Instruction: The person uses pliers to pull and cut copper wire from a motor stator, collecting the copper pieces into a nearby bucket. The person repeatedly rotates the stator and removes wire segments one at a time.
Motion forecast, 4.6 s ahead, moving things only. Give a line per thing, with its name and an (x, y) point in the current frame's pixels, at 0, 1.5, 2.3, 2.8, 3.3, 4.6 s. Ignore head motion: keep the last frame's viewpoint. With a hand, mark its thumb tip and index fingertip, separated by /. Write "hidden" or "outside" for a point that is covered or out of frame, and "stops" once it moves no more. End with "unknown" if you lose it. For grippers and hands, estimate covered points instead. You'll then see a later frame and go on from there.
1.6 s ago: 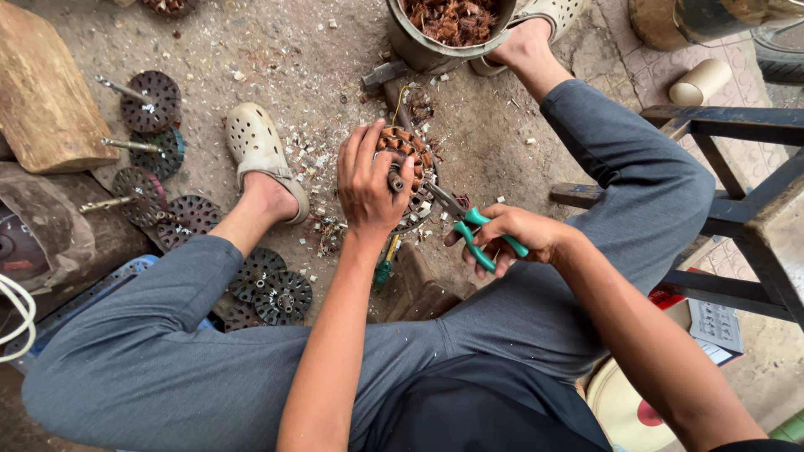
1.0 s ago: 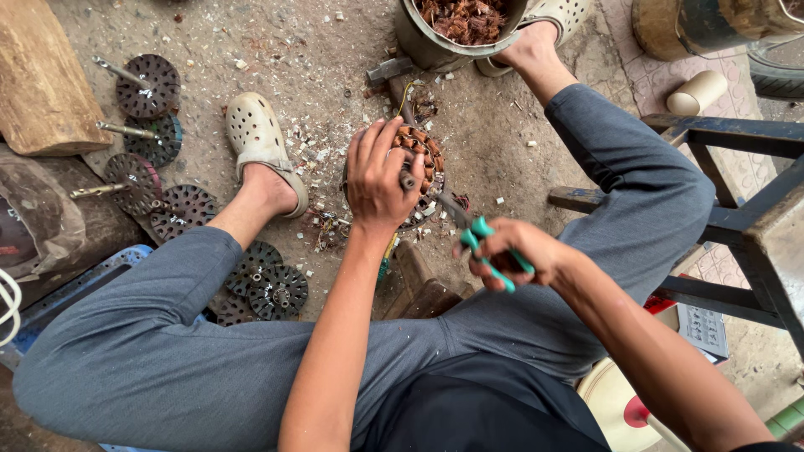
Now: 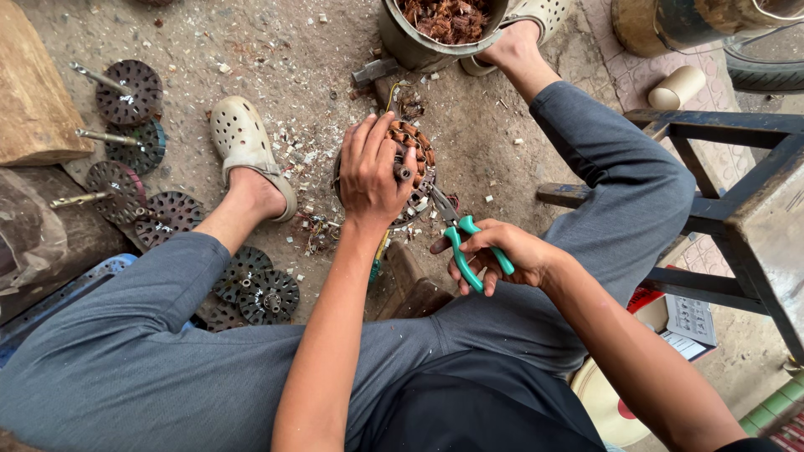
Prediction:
green-handled long-nose pliers: (460, 230) (462, 222) (468, 223) (447, 218) (443, 208) (459, 246)
round motor stator with copper coils: (394, 171) (389, 172) (380, 180) stops
left hand: (407, 147)/(395, 148) (402, 149)/(360, 120) (399, 164)/(380, 132) (397, 164)/(383, 134) stops
right hand: (465, 247)/(438, 249) (474, 248)/(460, 237) (475, 240)/(459, 212) (445, 225)/(439, 208) (445, 217)/(441, 201) (464, 279)/(439, 254)

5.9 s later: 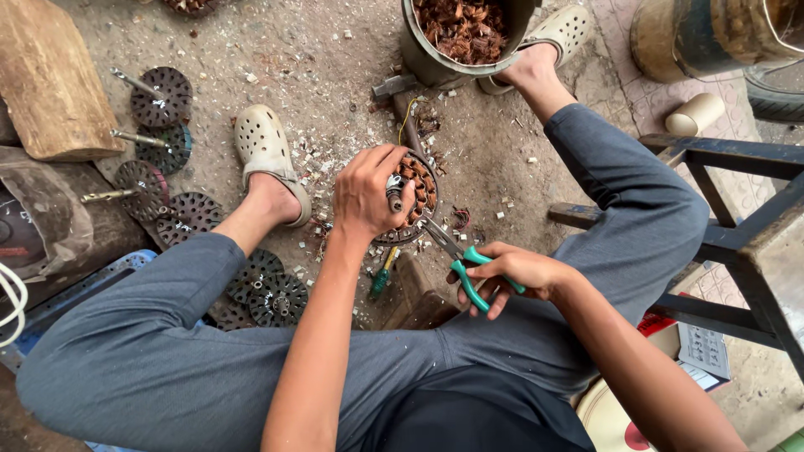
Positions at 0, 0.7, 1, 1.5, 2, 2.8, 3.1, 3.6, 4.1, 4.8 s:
green-handled long-nose pliers: (464, 259) (497, 223) (478, 224) (478, 219) (476, 217) (457, 225) (467, 242) (475, 212) (483, 178) (483, 233)
left hand: (406, 180)/(399, 150) (410, 181)/(402, 151) (409, 181)/(401, 150) (408, 180)/(401, 151) (408, 180)/(401, 150) (413, 176)/(405, 150) (418, 179)/(413, 152) (419, 179)/(415, 149) (415, 167)/(406, 140) (413, 178)/(414, 149)
right hand: (469, 270)/(459, 277) (511, 244)/(512, 237) (487, 242)/(492, 239) (489, 233)/(496, 232) (495, 229)/(496, 221) (458, 239)/(454, 238) (475, 251)/(454, 267) (493, 226)/(497, 211) (503, 169)/(502, 162) (505, 263)/(471, 252)

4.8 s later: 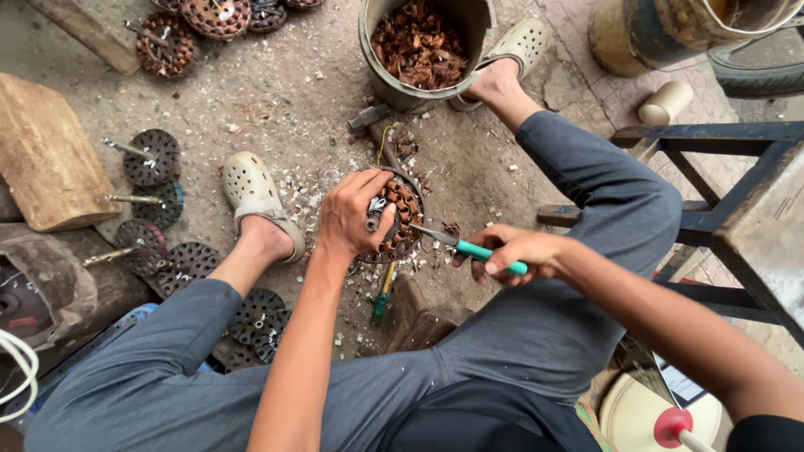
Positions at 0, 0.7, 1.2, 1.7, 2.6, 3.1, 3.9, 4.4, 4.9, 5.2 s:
green-handled long-nose pliers: (464, 247) (442, 266) (450, 266) hidden hidden hidden (473, 215) (463, 86) (429, 183) (433, 247)
round motor stator with copper coils: (382, 216) (381, 217) (385, 220) hidden hidden hidden (351, 241) (357, 234) (349, 212) (350, 197)
left hand: (387, 203)/(386, 176) (392, 207)/(387, 176) (393, 210)/(386, 180) (398, 289)/(395, 271) (264, 259)/(258, 247) (310, 223)/(308, 209) (345, 225)/(333, 203) (348, 214)/(333, 182) (350, 193)/(330, 163) (357, 182)/(332, 153)
right hand: (488, 275)/(457, 267) (497, 268)/(423, 252) (467, 288)/(433, 267) (462, 241)/(456, 216) unknown

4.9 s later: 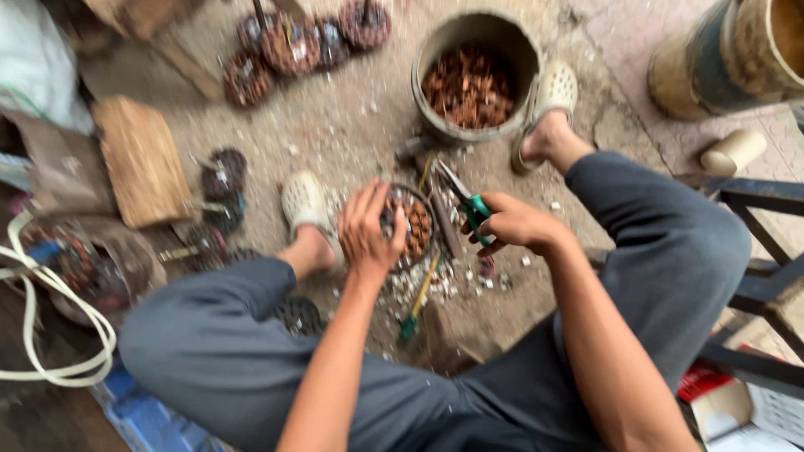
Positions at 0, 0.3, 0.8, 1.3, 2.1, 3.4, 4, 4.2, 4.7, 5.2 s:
green-handled long-nose pliers: (471, 207) (471, 267) (437, 289) (433, 293) (451, 328) (466, 296) (453, 265) (449, 258) (445, 256) (438, 282)
round motor stator with copper coils: (396, 227) (397, 214) (399, 211) (401, 212) (403, 212) (400, 212) (397, 212) (399, 209) (401, 205) (398, 215)
left hand: (399, 210)/(383, 182) (405, 201)/(385, 174) (412, 198)/(391, 172) stops
right hand: (484, 235)/(469, 222) (478, 293)/(462, 266) (440, 296)/(430, 300) (430, 290)/(419, 303) (447, 325)/(436, 337) (464, 311)/(467, 310) (454, 280)/(462, 266) (446, 271)/(452, 259) (442, 265)/(447, 251) (434, 290)/(433, 284)

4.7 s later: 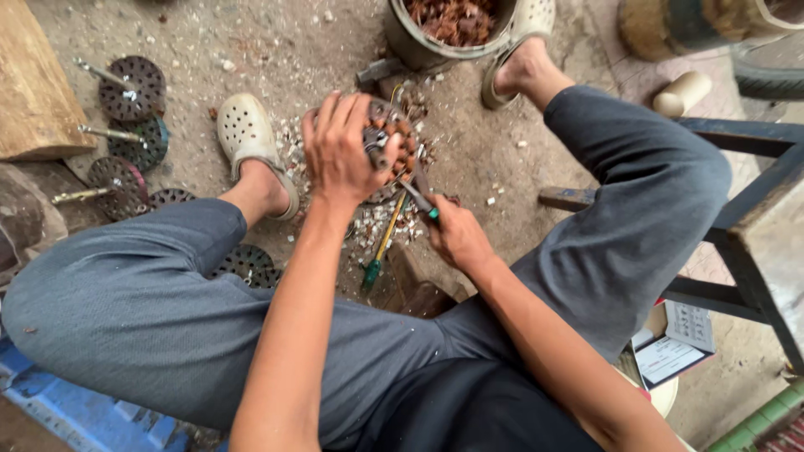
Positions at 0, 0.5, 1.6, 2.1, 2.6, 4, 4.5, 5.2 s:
green-handled long-nose pliers: (426, 207) (418, 235) (430, 213) (435, 235) (449, 209) (505, 167) (473, 152) (431, 240)
left hand: (395, 131)/(366, 101) (392, 134)/(369, 106) (385, 133)/(364, 104) (379, 136)/(357, 107) (377, 134)/(356, 105) (373, 134)/(358, 105) (374, 139)/(359, 107) (386, 132)/(367, 103)
right hand: (423, 217)/(427, 202) (415, 244)/(412, 237) (424, 232)/(445, 230) (436, 254)/(437, 250) (443, 229)/(449, 225) (502, 190)/(492, 176) (489, 169)/(490, 129) (434, 251)/(414, 248)

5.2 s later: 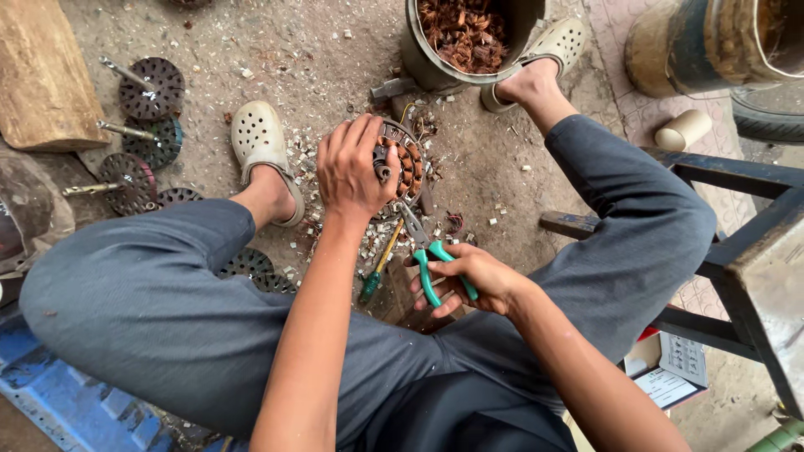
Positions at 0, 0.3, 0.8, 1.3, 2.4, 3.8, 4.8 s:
green-handled long-nose pliers: (427, 252) (427, 248) (449, 284) (455, 224) (452, 230) (460, 204) (468, 196)
right hand: (429, 263)/(410, 259) (427, 253)/(419, 259) (451, 296)/(441, 296) (454, 239)/(452, 216) (446, 227)/(446, 249) (482, 232)/(461, 230) (490, 227)/(482, 208)

